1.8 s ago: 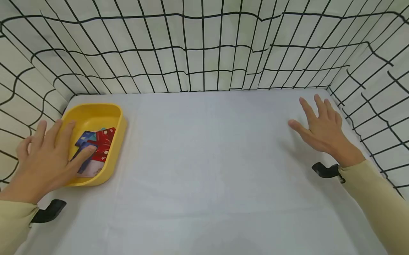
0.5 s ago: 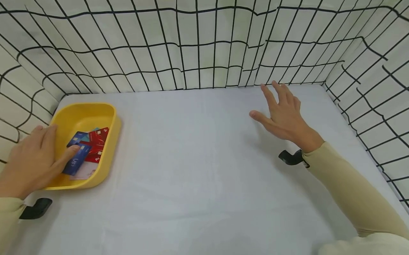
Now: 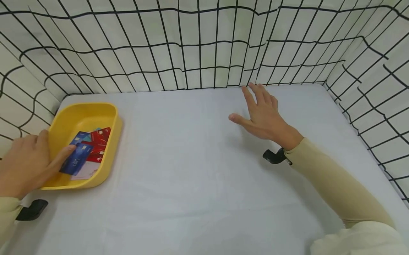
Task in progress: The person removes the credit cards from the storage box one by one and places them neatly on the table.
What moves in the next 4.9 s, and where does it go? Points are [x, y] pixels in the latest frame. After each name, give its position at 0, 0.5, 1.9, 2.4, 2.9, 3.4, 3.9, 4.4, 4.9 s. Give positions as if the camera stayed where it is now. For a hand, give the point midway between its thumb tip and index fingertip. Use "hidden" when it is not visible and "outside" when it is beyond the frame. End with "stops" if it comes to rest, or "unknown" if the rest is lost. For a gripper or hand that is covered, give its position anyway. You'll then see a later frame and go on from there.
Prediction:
yellow plastic storage box: [83, 145] [82, 146] [83, 146] [91, 145] [98, 145] [106, 145] [117, 144] [131, 143] [140, 142]
blue VIP card: [77, 159] [76, 159] [80, 159] [89, 158] [95, 158] [104, 157] [115, 157] [129, 156] [138, 156]
left hand: [53, 141] [47, 146] [37, 147] [50, 149] [59, 149] [67, 144] [80, 145] [95, 144] [105, 143]
right hand: [229, 101] [205, 106] [132, 131] [122, 141] [121, 141] [128, 141] [139, 139] [153, 137] [162, 136]

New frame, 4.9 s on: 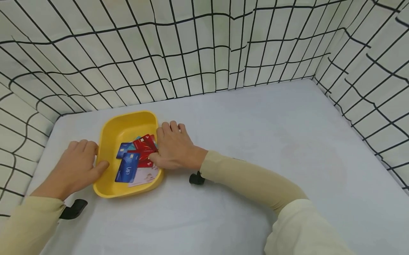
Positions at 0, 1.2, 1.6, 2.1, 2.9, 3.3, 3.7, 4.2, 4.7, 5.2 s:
yellow plastic storage box: [129, 154] [153, 151] [160, 150] [168, 150] [184, 149] [191, 153] [196, 156] stops
blue VIP card: [128, 168] [150, 164] [156, 163] [164, 163] [177, 164] [184, 166] [188, 170] stops
left hand: [95, 158] [117, 155] [124, 154] [132, 154] [146, 154] [153, 157] [157, 161] [162, 158] [160, 149] [157, 151]
right hand: [151, 146] [173, 145] [180, 143] [188, 142] [203, 144] [212, 147] [217, 151] [214, 144] [191, 149] [182, 156]

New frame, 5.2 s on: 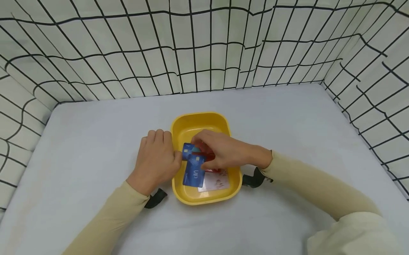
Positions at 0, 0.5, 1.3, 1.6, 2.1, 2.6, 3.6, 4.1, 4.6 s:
blue VIP card: [194, 171] [194, 171] [197, 172] [197, 173] [197, 174] [199, 179] stops
right hand: [189, 155] [186, 162] [185, 165] [187, 165] [185, 167] [187, 172] [188, 171] [188, 166] [190, 165]

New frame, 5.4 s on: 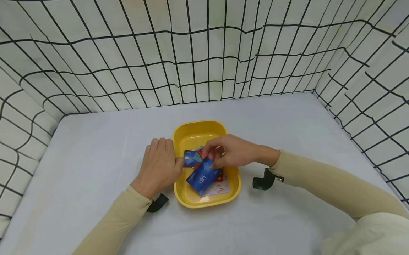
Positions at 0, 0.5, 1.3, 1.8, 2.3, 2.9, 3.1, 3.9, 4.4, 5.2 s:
blue VIP card: [204, 176] [205, 169] [208, 161] [213, 158] [217, 153] [225, 147] [227, 145] [234, 140] [238, 135] [241, 132]
right hand: [200, 163] [205, 156] [211, 149] [215, 146] [220, 142] [228, 137] [230, 136] [237, 132] [242, 127] [244, 124]

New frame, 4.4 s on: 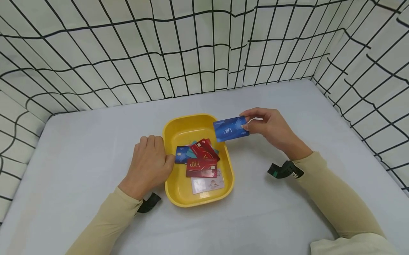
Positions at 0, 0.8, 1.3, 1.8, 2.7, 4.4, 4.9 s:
blue VIP card: [231, 129] [235, 125] [236, 125] [238, 124] [238, 127] [238, 131] [238, 131]

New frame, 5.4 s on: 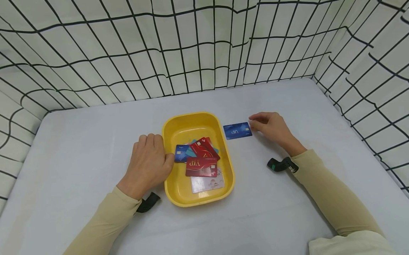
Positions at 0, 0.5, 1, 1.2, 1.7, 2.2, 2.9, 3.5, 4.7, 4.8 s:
right hand: [242, 120] [242, 120] [242, 120] [241, 119] [234, 122] [225, 126] [209, 139] [196, 147] [183, 164] [183, 164]

